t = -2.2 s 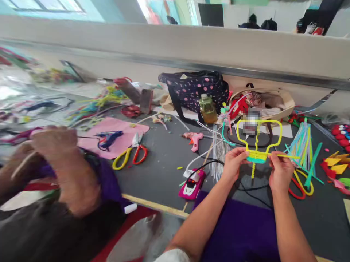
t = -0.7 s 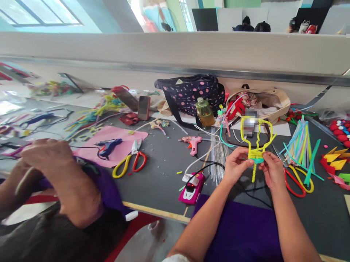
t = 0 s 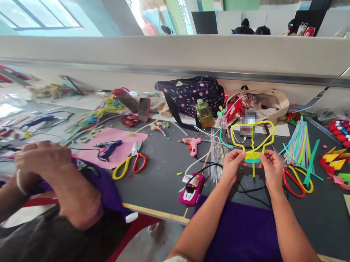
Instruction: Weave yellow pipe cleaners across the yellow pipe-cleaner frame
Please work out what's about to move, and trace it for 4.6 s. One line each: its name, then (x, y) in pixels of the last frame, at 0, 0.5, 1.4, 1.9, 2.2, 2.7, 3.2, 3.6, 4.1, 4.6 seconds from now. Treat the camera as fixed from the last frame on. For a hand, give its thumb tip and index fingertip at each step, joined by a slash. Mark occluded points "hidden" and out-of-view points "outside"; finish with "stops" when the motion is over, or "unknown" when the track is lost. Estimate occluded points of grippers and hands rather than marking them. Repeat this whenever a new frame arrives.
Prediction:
yellow pipe-cleaner frame with teal base: (253, 146) (251, 143) (253, 145) (264, 154) (266, 156) (265, 155) (249, 144) (251, 141) (255, 142) (248, 144)
left hand: (246, 153)/(246, 156) (245, 152)/(244, 154) (246, 153)/(245, 156) (254, 159)/(252, 162) (254, 159)/(252, 162) (252, 157)/(251, 161) (242, 151)/(242, 155) (250, 162)/(252, 159) (255, 164)/(261, 159) (251, 156)/(254, 154)
right hand: (261, 154)/(264, 153) (264, 154)/(269, 151) (263, 155)/(263, 153) (260, 158)/(258, 153) (260, 160)/(259, 155) (258, 162)/(259, 156) (272, 152)/(272, 152) (251, 166)/(253, 154) (261, 157)/(262, 154) (254, 160)/(254, 159)

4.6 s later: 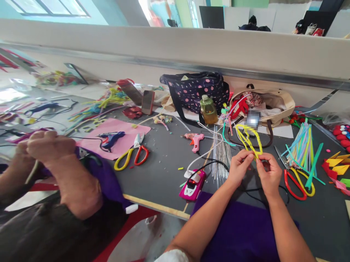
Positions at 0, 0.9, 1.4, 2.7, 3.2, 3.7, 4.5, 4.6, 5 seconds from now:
yellow pipe-cleaner frame with teal base: (252, 143) (257, 146) stops
left hand: (254, 156)/(257, 153) (248, 154)/(244, 157) (243, 148)/(241, 151) (248, 150)/(245, 152) (249, 152)/(246, 156) stops
right hand: (258, 160)/(258, 159) (264, 157)/(266, 155) (264, 156)/(266, 154) (262, 157)/(263, 157) (264, 155)/(265, 153) (263, 156)/(264, 157) (263, 155)/(264, 156) (266, 154)/(264, 155) (262, 156)/(263, 157)

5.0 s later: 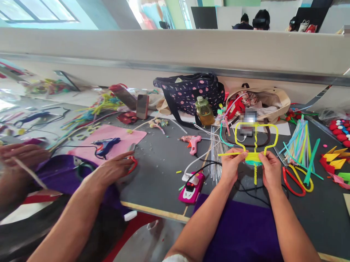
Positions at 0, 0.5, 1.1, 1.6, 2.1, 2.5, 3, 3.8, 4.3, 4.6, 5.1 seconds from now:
yellow pipe-cleaner frame with teal base: (256, 146) (256, 146) (258, 146) (258, 146) (259, 147) (256, 145) (257, 145) (259, 146) (261, 146) (261, 147) (263, 147)

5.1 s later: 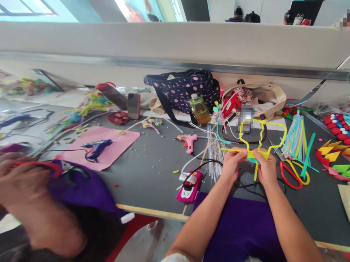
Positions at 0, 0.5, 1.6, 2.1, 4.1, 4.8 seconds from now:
yellow pipe-cleaner frame with teal base: (260, 143) (259, 143) (259, 142) (258, 142) (253, 144) (251, 144)

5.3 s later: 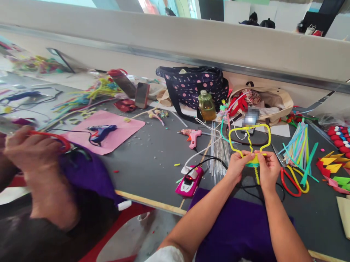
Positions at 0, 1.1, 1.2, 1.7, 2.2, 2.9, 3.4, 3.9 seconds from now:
yellow pipe-cleaner frame with teal base: (251, 146) (256, 152) (255, 152) (250, 151) (250, 148) (253, 144) (253, 141) (253, 141)
left hand: (255, 155)/(253, 156) (260, 160)/(256, 161) (259, 159)/(255, 161) (252, 154)/(248, 157) (252, 152)/(249, 155) (251, 152)/(251, 150) (253, 156)/(249, 150) (252, 156)/(247, 148)

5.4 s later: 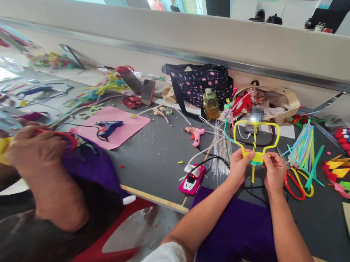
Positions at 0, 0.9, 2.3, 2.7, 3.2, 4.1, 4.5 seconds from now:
left hand: (255, 153)/(252, 154) (260, 157)/(253, 154) (261, 158)/(256, 157) (257, 155)/(250, 156) (260, 158)/(253, 158) (261, 161)/(261, 159) (258, 156)/(255, 155)

